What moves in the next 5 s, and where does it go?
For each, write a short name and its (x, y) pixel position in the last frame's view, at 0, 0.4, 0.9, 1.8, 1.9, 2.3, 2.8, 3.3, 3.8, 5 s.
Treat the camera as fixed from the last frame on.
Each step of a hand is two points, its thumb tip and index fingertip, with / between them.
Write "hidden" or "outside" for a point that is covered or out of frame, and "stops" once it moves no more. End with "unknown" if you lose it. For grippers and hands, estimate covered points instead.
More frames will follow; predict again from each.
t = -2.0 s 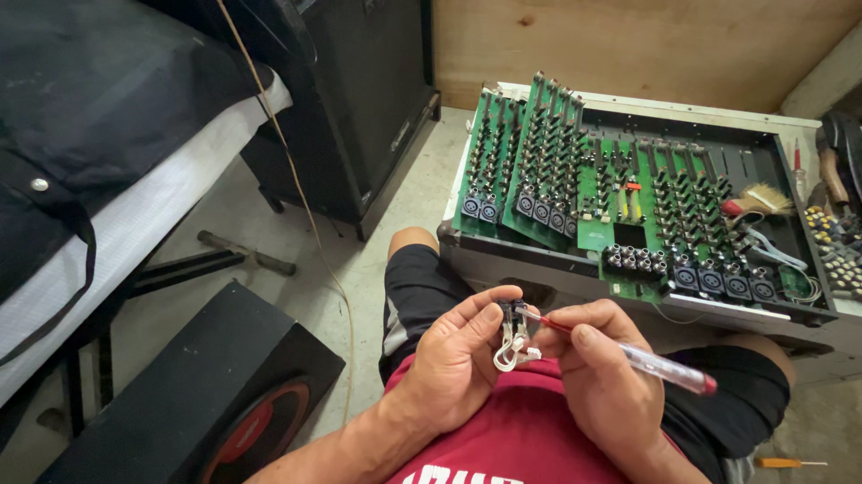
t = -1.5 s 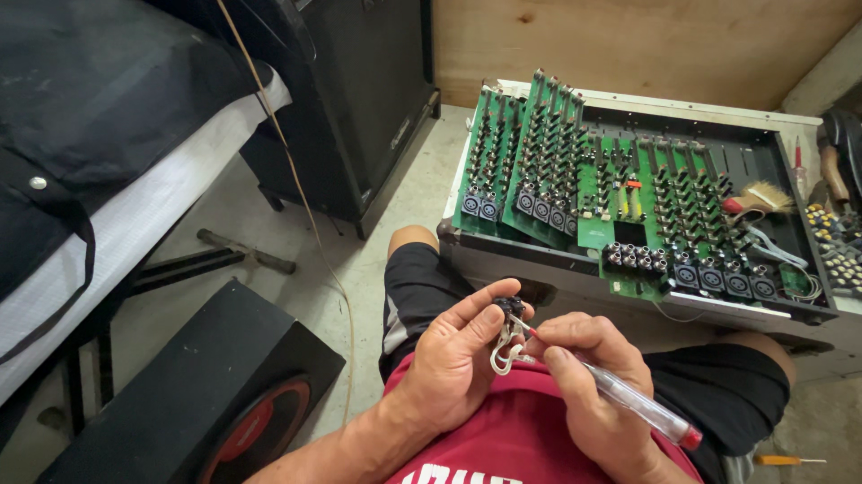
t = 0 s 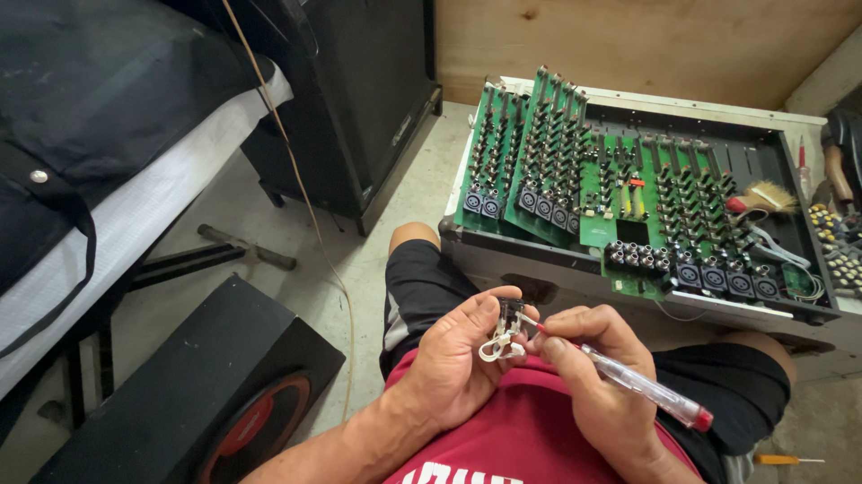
left hand: (487, 299)/(513, 293) (490, 303)/(510, 295) (492, 304)/(510, 292) (491, 318)/(512, 292) (495, 321)/(514, 291) (499, 320)/(510, 285) (497, 323)/(510, 286) (502, 320)/(512, 286) (498, 315)/(510, 285) (496, 317)/(491, 288)

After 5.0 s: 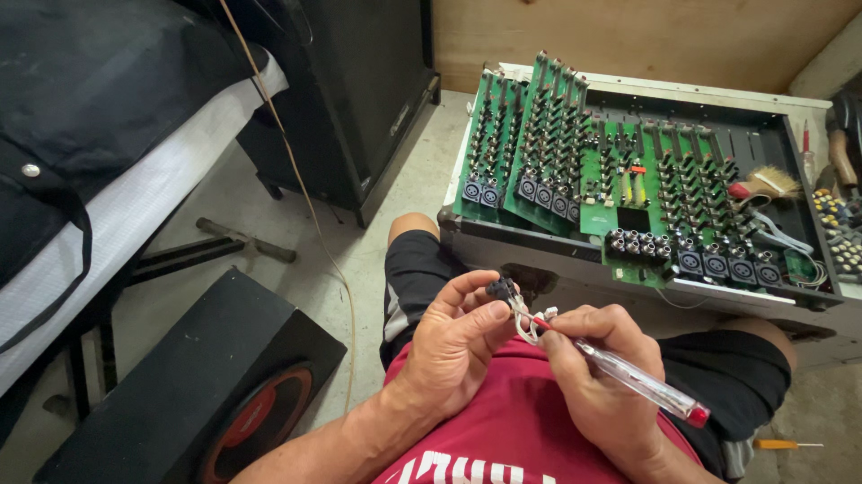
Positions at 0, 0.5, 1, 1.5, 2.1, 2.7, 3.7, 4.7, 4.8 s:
small black switch with white wires: (515, 302) (513, 301) (512, 301) (511, 301) (513, 303) (512, 304) (513, 304) (522, 317) (522, 318)
clear tester screwdriver with red cap: (609, 363) (604, 365) (598, 369) (590, 370) (602, 368) (593, 369) (584, 363) (632, 358) (630, 356)
left hand: (496, 307)/(491, 279) (495, 307)/(486, 279) (493, 304)/(486, 278) (493, 305)/(484, 277) (495, 306)/(490, 277) (494, 306)/(490, 277) (497, 304)/(497, 278) (504, 310)/(523, 276) (505, 311)/(524, 277)
right hand: (548, 332)/(561, 332) (546, 332)/(560, 333) (539, 332)/(553, 329) (536, 332)/(548, 327) (548, 331)/(561, 329) (540, 335)/(550, 331) (533, 330)/(544, 326) (577, 322)/(576, 308) (576, 322)/(580, 303)

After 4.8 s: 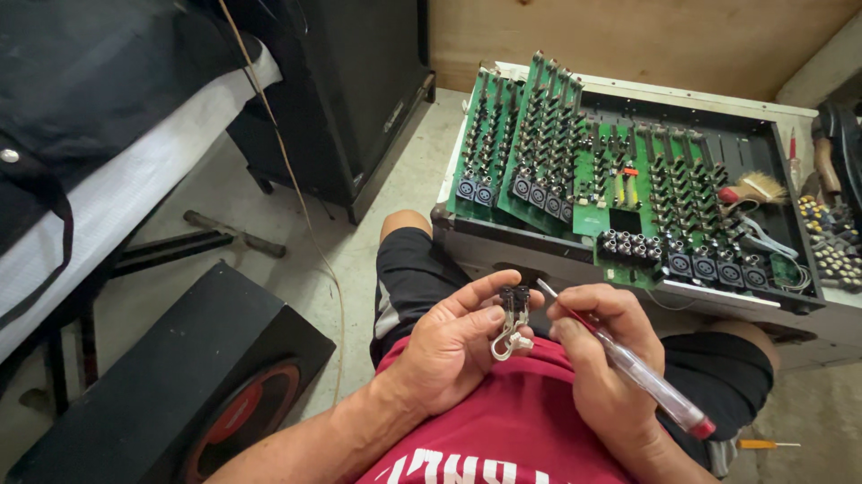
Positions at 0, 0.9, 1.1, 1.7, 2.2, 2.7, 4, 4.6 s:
clear tester screwdriver with red cap: (620, 356) (623, 362) (618, 373) (605, 372) (602, 372) (609, 365) (599, 389) (595, 396)
left hand: (496, 309)/(516, 276) (493, 306)/(513, 281) (491, 303)/(511, 281) (490, 305)/(501, 279) (489, 307)/(495, 281) (490, 309)/(498, 282) (490, 307)/(503, 278) (488, 307)/(504, 279)
right hand: (567, 322)/(571, 303) (552, 335)/(557, 329) (544, 340)/(550, 337) (535, 332)/(543, 332) (531, 333)/(539, 330) (542, 333)/(549, 329) (529, 341)/(541, 336) (525, 344)/(538, 340)

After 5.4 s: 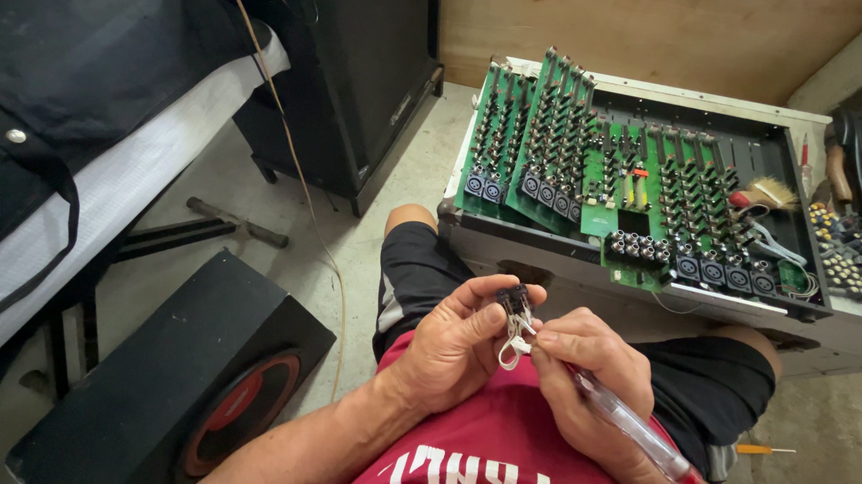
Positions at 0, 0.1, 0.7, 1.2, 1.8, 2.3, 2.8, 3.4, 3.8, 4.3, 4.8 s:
clear tester screwdriver with red cap: (601, 399) (601, 400) (606, 399) (602, 398) (606, 395) (610, 379) (606, 383) (614, 378) (608, 376) (607, 371) (601, 363)
right hand: (534, 345)/(548, 340) (531, 344)/(548, 339) (536, 346)/(549, 343) (530, 345)/(544, 339) (534, 345)/(549, 340) (548, 340)/(557, 331) (542, 338)/(554, 335) (552, 337)/(562, 330) (544, 335)/(555, 329) stops

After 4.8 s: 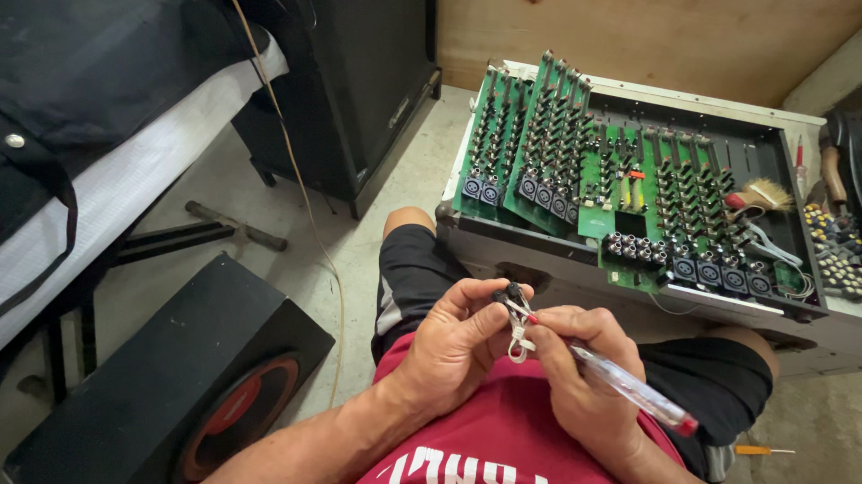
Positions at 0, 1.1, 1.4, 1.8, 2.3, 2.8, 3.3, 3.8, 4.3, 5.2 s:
clear tester screwdriver with red cap: (599, 364) (646, 370) (649, 375) (620, 374) (617, 373) (599, 381) (600, 377) (568, 390) (559, 393) (548, 388)
left hand: (494, 308)/(499, 285) (496, 308)/(516, 284) (500, 314)/(520, 288) (495, 314)/(508, 285) (495, 314)/(503, 282) (493, 313)/(503, 282) (501, 322)/(509, 287) (490, 309)/(495, 282) (490, 310)/(491, 283) (491, 309)/(490, 288)
right hand: (537, 333)/(547, 327) (588, 331)/(589, 313) (586, 333)/(593, 323) (560, 334)/(572, 320) (554, 334)/(565, 329) (538, 335)/(548, 329) (542, 333)/(550, 322) (524, 349)/(530, 339) (520, 352)/(519, 339) (514, 354)/(514, 337)

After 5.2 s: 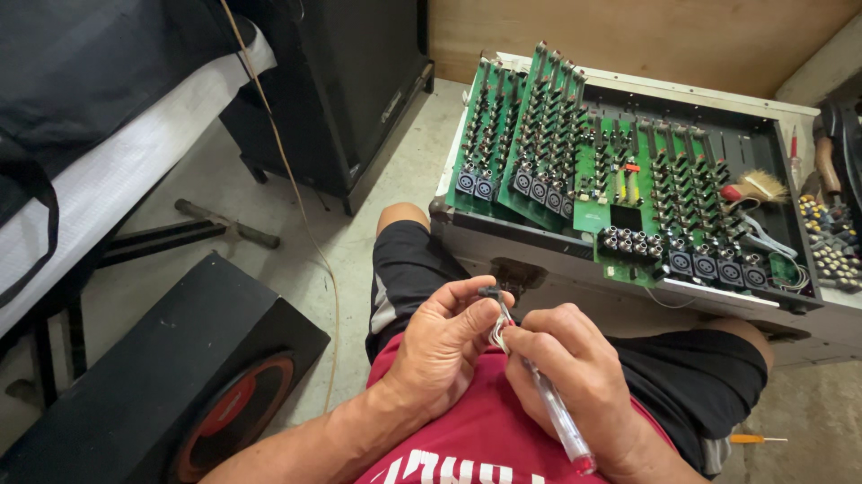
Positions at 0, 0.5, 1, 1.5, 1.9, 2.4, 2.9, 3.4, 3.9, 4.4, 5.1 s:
clear tester screwdriver with red cap: (544, 384) (538, 384) (543, 384) (545, 381) (543, 378) (588, 363) (559, 378) (551, 375) (585, 382) (619, 343) (584, 376)
right hand: (510, 350)/(509, 335) (508, 349)/(507, 333) (511, 348)/(511, 328) (511, 346)/(513, 325) (512, 341)/(511, 319) (542, 316)/(553, 309) (521, 333)/(522, 322) (516, 337)/(517, 321) (534, 338)/(539, 333) (559, 316)/(557, 305) (527, 326)/(539, 323)

